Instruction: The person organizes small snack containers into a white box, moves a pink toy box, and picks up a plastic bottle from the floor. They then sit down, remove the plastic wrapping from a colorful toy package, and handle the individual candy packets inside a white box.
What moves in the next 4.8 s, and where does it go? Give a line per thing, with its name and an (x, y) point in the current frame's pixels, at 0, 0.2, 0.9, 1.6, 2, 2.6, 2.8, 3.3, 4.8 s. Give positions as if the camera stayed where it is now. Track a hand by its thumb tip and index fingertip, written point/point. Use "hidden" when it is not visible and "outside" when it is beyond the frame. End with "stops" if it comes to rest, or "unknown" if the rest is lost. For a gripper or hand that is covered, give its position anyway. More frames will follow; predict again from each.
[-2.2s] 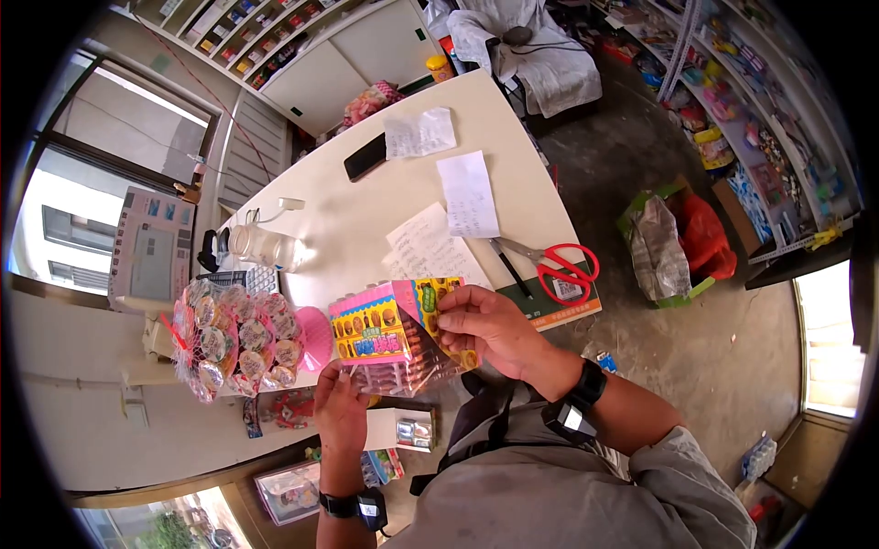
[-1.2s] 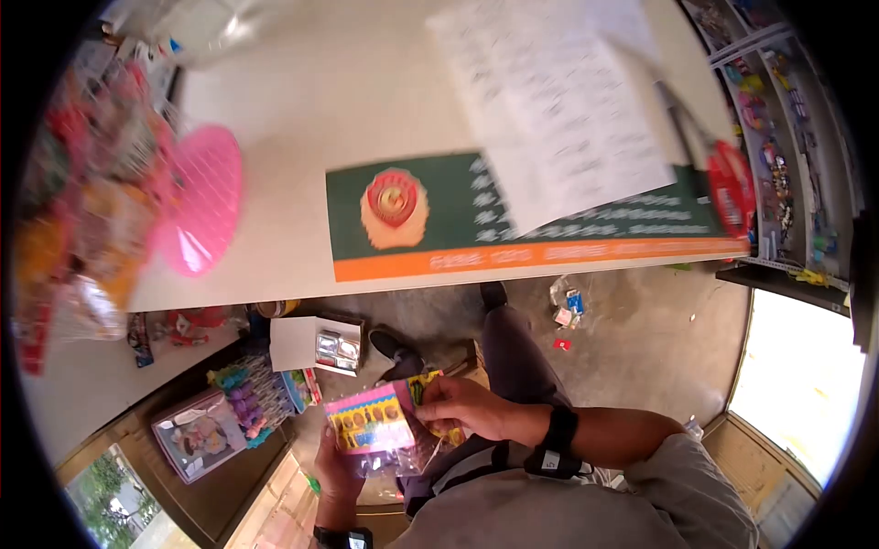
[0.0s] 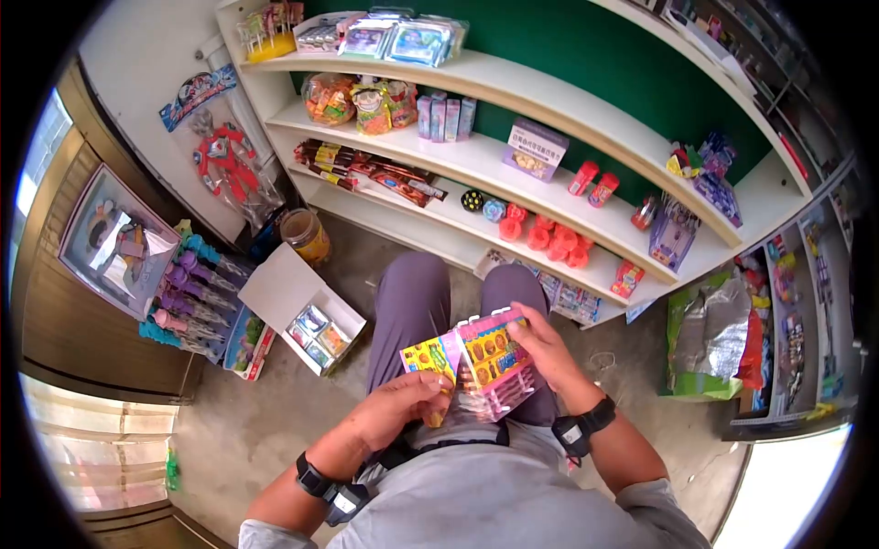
pink and yellow candy box: (481, 365) (480, 359) (475, 359) (450, 354) (436, 350) (427, 345) (424, 345) (424, 343) (451, 364)
clear plastic wrapper: (494, 382) (494, 375) (484, 383) (455, 375) (442, 374) (435, 379) (434, 379) (438, 379) (459, 381)
left hand: (433, 383)/(449, 385) (425, 372)/(448, 375) (430, 368)/(430, 369) (416, 360)/(398, 349) (398, 355)/(385, 351) (410, 368)/(392, 367) (409, 375)/(390, 369) (416, 380)/(401, 367) (431, 379)/(441, 362)
right hand: (511, 327)/(509, 311) (498, 329)/(510, 301) (502, 353)/(519, 326) (470, 357)/(491, 324) (459, 366)/(451, 329) (448, 369)/(449, 341) (444, 368)/(447, 339) (444, 368)/(445, 343) (461, 362)/(453, 350)

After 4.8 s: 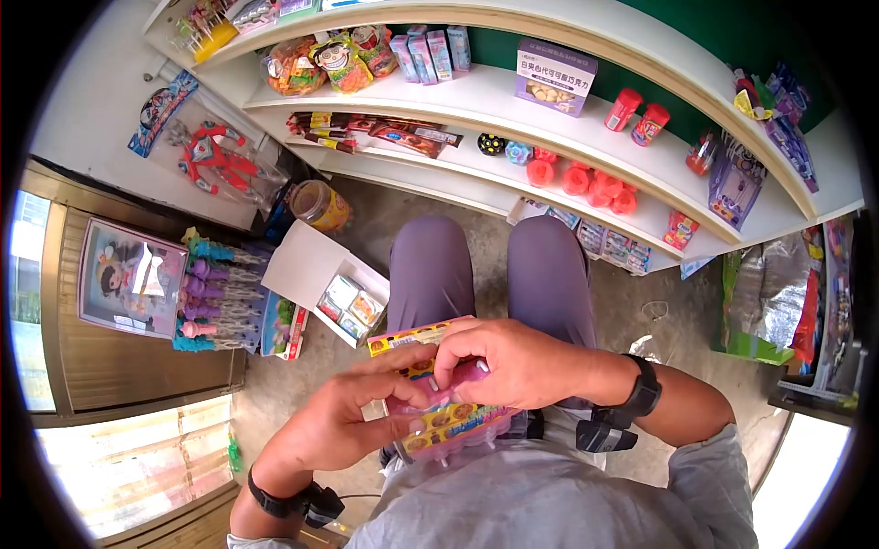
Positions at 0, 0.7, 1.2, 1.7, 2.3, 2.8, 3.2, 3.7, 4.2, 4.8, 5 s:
pink and yellow candy box: (442, 405) (426, 413) (449, 403) (446, 380) (484, 391) (494, 390) (493, 388) (477, 390) (405, 402) (411, 382) (422, 375)
clear plastic wrapper: (452, 427) (436, 428) (454, 421) (455, 410) (495, 415) (501, 413) (500, 416) (496, 415) (448, 415) (471, 397) (485, 388)
left hand: (417, 426)/(427, 408) (407, 387)/(418, 359) (433, 384)/(442, 368) (429, 380)/(444, 357) (448, 376)/(471, 359) (457, 370)/(479, 356) (456, 371)/(478, 356) (443, 369)/(469, 342) (384, 369)/(408, 338) (415, 350)/(424, 322) (429, 349)/(437, 320)
right hand: (457, 398)/(446, 383) (451, 406)/(442, 395) (480, 397)/(486, 371) (493, 390)/(492, 369) (550, 378)/(544, 353) (535, 373)/(552, 356) (547, 393)/(565, 370) (523, 388)/(541, 378) (445, 397)/(456, 375) (477, 355)/(480, 351) (482, 342)/(488, 345)

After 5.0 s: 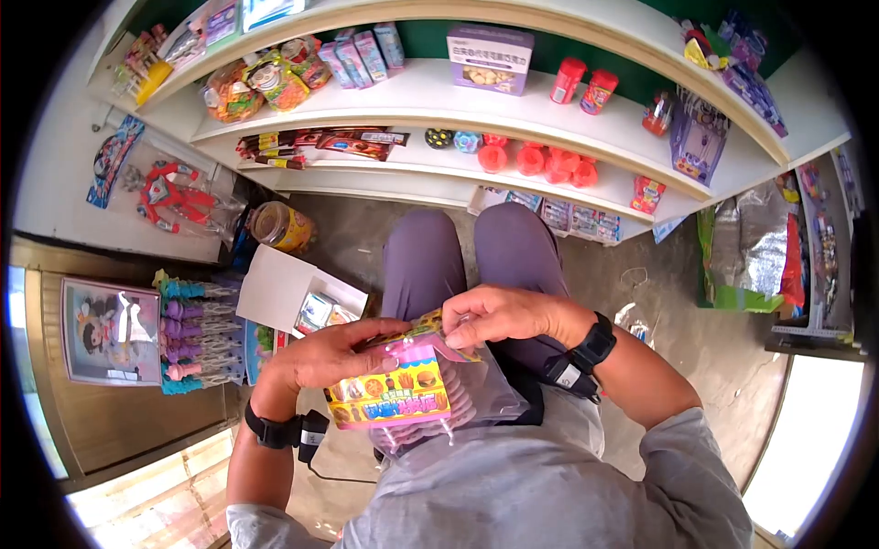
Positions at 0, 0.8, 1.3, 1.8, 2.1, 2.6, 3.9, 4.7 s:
pink and yellow candy box: (394, 387) (412, 376) (409, 381) (409, 378) (401, 365) (404, 361) (381, 286) (377, 263)
clear plastic wrapper: (460, 391) (469, 388) (472, 387) (477, 397) (487, 401) (503, 394) (476, 360) (468, 349)
left hand: (395, 360)/(402, 328) (415, 342)/(439, 305) (422, 348)/(446, 320) (420, 342)/(438, 319) (408, 320)/(419, 298) (334, 350)/(366, 308) (310, 300)/(353, 272) (306, 257)/(346, 240)
right hand: (447, 346)/(457, 346) (456, 322)/(480, 339) (461, 345)/(464, 349) (468, 344)/(473, 353) (513, 343)/(517, 347) (519, 338)/(489, 340) (530, 339)/(518, 308) (457, 301)/(460, 297)

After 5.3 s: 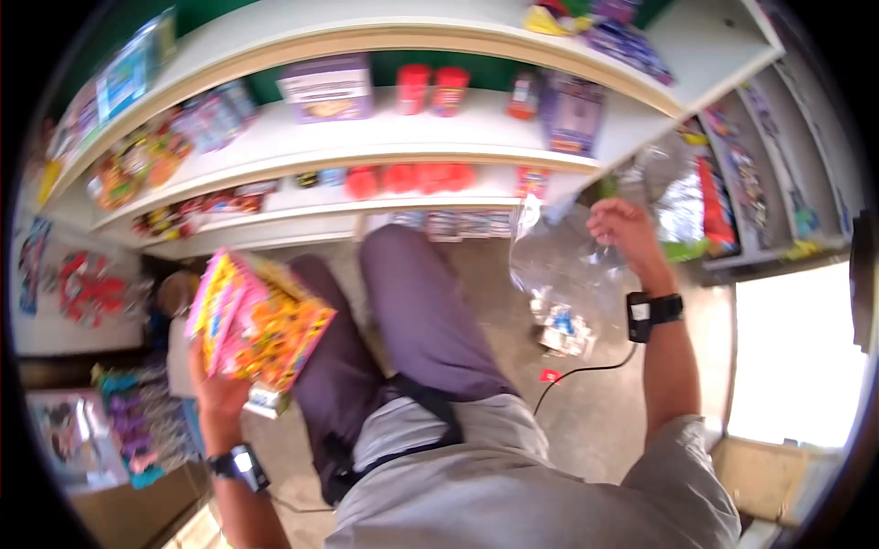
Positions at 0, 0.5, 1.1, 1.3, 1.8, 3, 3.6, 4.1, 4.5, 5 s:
pink and yellow candy box: (258, 321) (266, 313) (266, 311) (275, 312) (306, 347) stops
clear plastic wrapper: (566, 258) (586, 312) stops
left hand: (197, 336)/(230, 314) (199, 326)/(230, 303) (204, 356)/(230, 318) (226, 356)/(233, 323) (240, 362)/(243, 333) (314, 444)/(306, 439) (326, 447)/(324, 442) (324, 445)/(311, 432) (317, 443)/(299, 424) (303, 436)/(281, 409)
right hand: (599, 217)/(595, 215) (629, 290)/(631, 285) (311, 266)/(306, 269) (323, 272)/(315, 274) (363, 305)/(347, 297) (363, 302)/(345, 301) unknown

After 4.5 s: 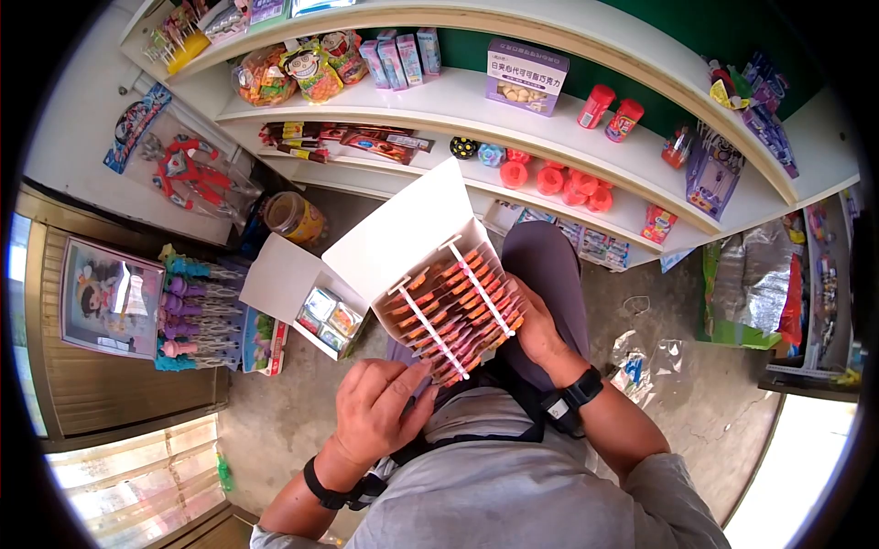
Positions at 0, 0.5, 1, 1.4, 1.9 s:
left hand: (425, 390)/(425, 364) (415, 379)/(412, 344) (404, 362)/(394, 322) (407, 346)/(387, 299) (388, 312)/(387, 307)

